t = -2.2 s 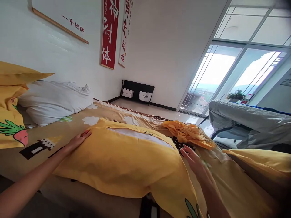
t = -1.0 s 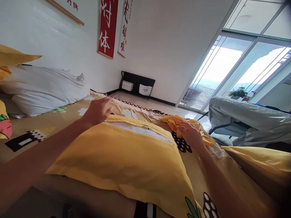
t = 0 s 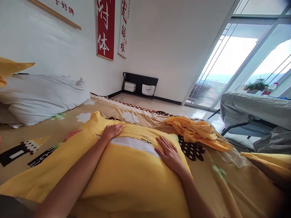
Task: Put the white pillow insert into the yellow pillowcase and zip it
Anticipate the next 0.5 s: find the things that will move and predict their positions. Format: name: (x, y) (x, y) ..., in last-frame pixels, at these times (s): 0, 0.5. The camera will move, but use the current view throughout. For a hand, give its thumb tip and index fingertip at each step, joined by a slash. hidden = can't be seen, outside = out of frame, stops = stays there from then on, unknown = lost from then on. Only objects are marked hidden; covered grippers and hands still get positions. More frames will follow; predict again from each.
yellow pillowcase with white pillow insert: (126, 170) (132, 167)
right hand: (155, 148)/(156, 138) (171, 149)/(167, 140)

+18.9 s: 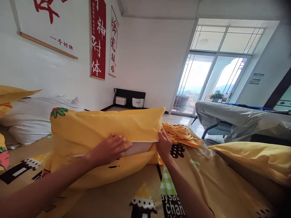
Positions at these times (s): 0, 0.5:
yellow pillowcase with white pillow insert: (107, 142) (124, 158)
left hand: (120, 149)/(127, 145) (105, 121)/(109, 119)

